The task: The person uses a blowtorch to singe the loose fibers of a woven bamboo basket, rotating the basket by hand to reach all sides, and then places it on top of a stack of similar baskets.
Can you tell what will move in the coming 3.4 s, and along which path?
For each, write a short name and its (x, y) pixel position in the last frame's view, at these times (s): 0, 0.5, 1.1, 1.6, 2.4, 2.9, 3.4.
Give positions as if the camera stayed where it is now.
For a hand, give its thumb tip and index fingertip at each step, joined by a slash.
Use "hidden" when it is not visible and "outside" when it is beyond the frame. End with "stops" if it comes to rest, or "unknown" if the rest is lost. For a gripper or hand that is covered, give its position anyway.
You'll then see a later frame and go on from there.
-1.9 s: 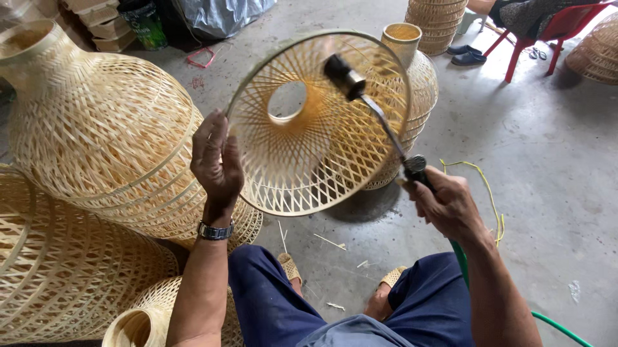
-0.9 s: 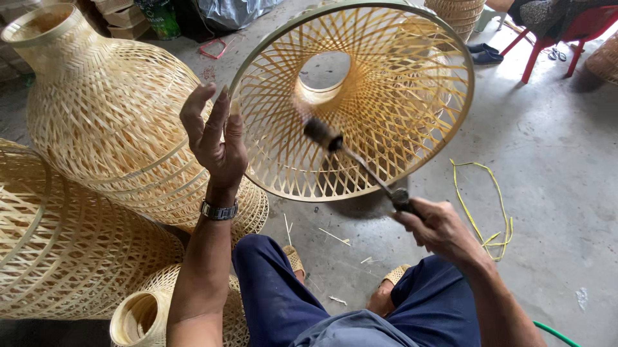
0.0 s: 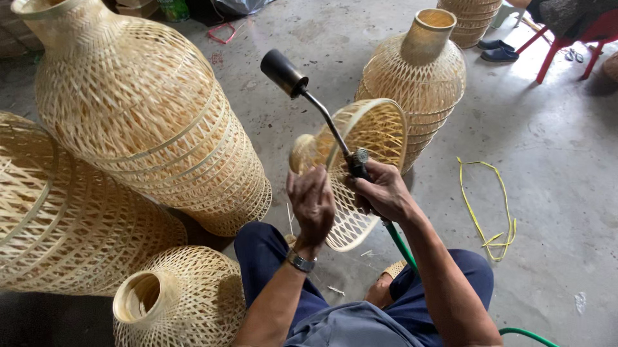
blowtorch with green hose: (326, 120) (348, 119) (366, 110) (382, 137) (434, 210) (452, 186) (398, 173)
funnel-shaped woven bamboo basket: (353, 172) (354, 196) (346, 194) (324, 168) (306, 112) (336, 137) (309, 131)
left hand: (327, 181)/(323, 171) (326, 207)/(319, 188) (286, 197)/(290, 200) (258, 177)/(264, 178) (251, 151)/(261, 151) (312, 158)/(314, 162) (322, 166)/(324, 158)
right hand: (348, 179)/(346, 177) (361, 179)/(359, 176) (389, 175)/(386, 165) (414, 187)/(415, 193) (464, 259)/(476, 276) (473, 246)/(475, 260) (433, 227)/(430, 221)

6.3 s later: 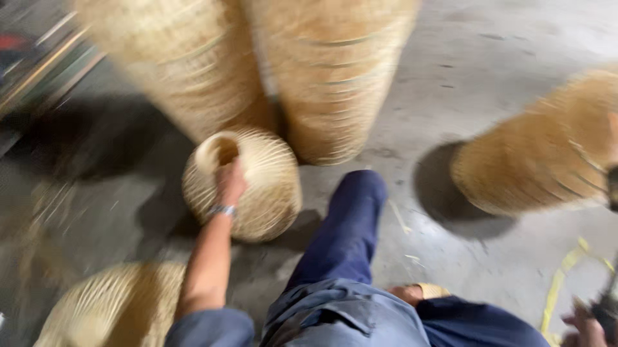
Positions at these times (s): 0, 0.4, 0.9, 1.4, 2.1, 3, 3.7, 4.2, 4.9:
blowtorch with green hose: (611, 260) outside outside outside outside (574, 240) (545, 248) (548, 260) (550, 256)
funnel-shaped woven bamboo basket: (241, 183) (256, 178) stops
funnel-shaped woven bamboo basket: (584, 125) (584, 125) (584, 125) (561, 122) (581, 125) (523, 122) (458, 129) (440, 148) (437, 143)
left hand: (240, 173)/(238, 159) (324, 172)/(317, 151) (500, 179)/(517, 153) outside outside (509, 125)/(498, 132) (450, 158)/(463, 159) (448, 167)/(442, 172) (451, 174)/(442, 172)
right hand: (563, 307)/(556, 318) outside outside outside outside (551, 306)/(553, 299) (545, 330)/(536, 321) (548, 331)/(549, 323) (561, 325)/(563, 325)

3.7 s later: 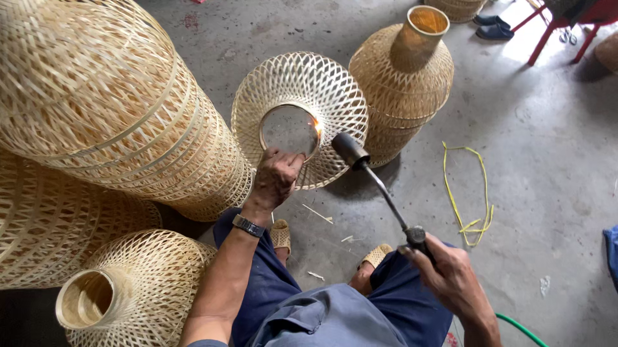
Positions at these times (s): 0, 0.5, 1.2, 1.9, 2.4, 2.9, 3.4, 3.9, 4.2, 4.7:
blowtorch with green hose: (382, 191) (391, 196) (388, 195) (372, 194) (356, 198) (358, 197) (365, 200) (377, 200) (392, 204) (400, 201)
funnel-shaped woven bamboo basket: (299, 120) (300, 143) (294, 140) (312, 133) (332, 119) (316, 99) (301, 94) (276, 101) (269, 117) (250, 100)
left hand: (290, 162)/(300, 156) (297, 167)/(296, 172) (303, 170)/(297, 172) (294, 156)/(289, 157) (271, 151)/(280, 146) (256, 156)/(267, 148) (255, 164)/(263, 157) (263, 164)/(270, 157) (262, 159)/(273, 157) (291, 166)/(292, 162)
right hand: (412, 252)/(407, 247) (416, 249)/(417, 241) (417, 242)/(423, 238) (403, 242)/(402, 234) (389, 250)/(389, 239) (387, 250)/(385, 241) (392, 252)/(388, 240) (408, 245)/(418, 258) (428, 253)/(436, 270) (434, 249)/(437, 266)

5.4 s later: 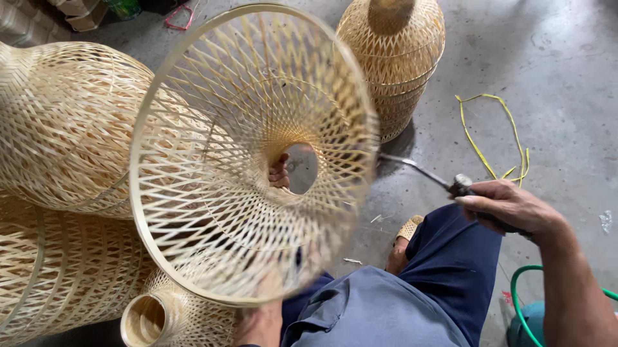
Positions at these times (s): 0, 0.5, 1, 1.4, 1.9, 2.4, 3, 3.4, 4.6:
blowtorch with green hose: (417, 168) (518, 94) (411, 143) (395, 133) (404, 151) (390, 158) (404, 158) (409, 167) (388, 182)
funnel-shaped woven bamboo basket: (256, 154) (347, 171) (300, 150) (286, 136) (287, 133) (286, 129) (294, 129) (299, 129) (300, 132)
left hand: (263, 163)/(268, 159) (269, 148)/(273, 138) (299, 165)/(303, 154) (303, 168)/(305, 157) (294, 157)/(294, 149) (285, 147)/(280, 144) (268, 146)/(262, 146) (260, 150)/(256, 154) (274, 161)/(280, 158)
right hand: (463, 201)/(471, 219) (557, 150)/(541, 148) (459, 179)/(478, 193) (447, 166)/(447, 164) (451, 186)/(451, 186) (429, 199)/(432, 194) (432, 208)/(434, 203) (435, 220)/(436, 209) (410, 225)/(421, 226)

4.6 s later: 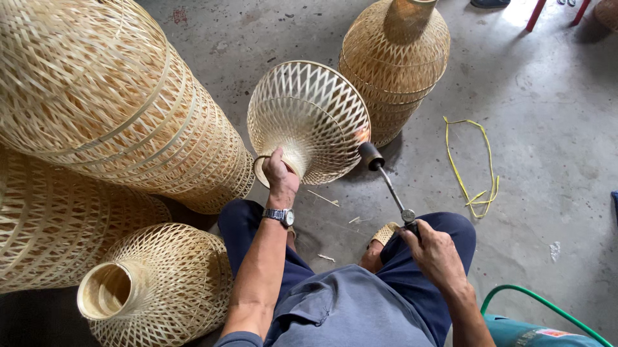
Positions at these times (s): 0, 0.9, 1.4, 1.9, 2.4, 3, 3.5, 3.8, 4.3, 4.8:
blowtorch with green hose: (389, 186) (379, 189) (391, 183) (366, 192) (396, 180) (369, 188) (384, 185) (382, 185) (392, 183) (392, 190)
funnel-shaped woven bamboo basket: (307, 123) (309, 120) (304, 118) (299, 119) (298, 121) (301, 119) (294, 119) (298, 122) (290, 121) (298, 118)
left hand: (277, 148)/(283, 146) (268, 146)/(280, 144) (263, 145)/(270, 138) (264, 145)/(270, 137) (266, 145)/(275, 140) (276, 143)/(281, 143) (279, 143)/(279, 141) (263, 143)/(275, 138) (258, 145)/(262, 139) (244, 141)/(254, 138)
right hand: (404, 231)/(414, 233) (405, 236)/(404, 227) (407, 229)/(412, 228) (391, 240)/(391, 236) (407, 225)/(409, 219) (393, 239)/(391, 229) (402, 228)/(405, 225) (397, 232)/(397, 228) (403, 225)/(406, 218) (412, 230)/(410, 224)

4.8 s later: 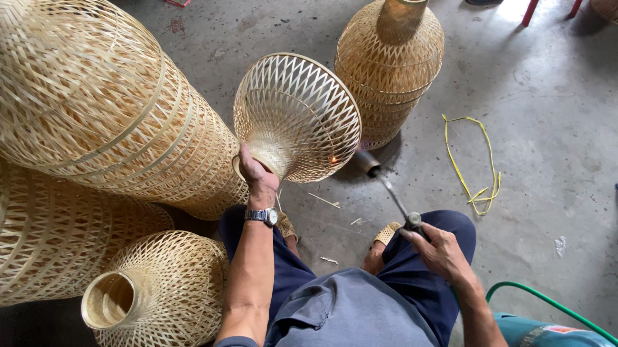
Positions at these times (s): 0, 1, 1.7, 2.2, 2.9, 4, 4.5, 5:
blowtorch with green hose: (389, 189) (393, 175) (379, 170) (349, 187) (393, 171) (419, 134) (499, 123) (409, 139)
funnel-shaped woven bamboo basket: (295, 120) (289, 108) (282, 111) (275, 107) (288, 90) (279, 80) (285, 92) (287, 88)
left hand: (241, 143)/(252, 140) (248, 139)/(252, 127) (243, 138)/(248, 127) (260, 145)/(264, 141) (244, 137)/(248, 120) (235, 128)/(232, 118) (230, 134)/(239, 129) (242, 131)/(241, 127)
right hand: (409, 229)/(408, 223) (408, 222)/(411, 234) (400, 221)/(398, 220) (374, 230)/(373, 228) (412, 220)/(415, 230) (435, 199)/(428, 201) (487, 183)/(485, 187) (431, 200)/(423, 195)

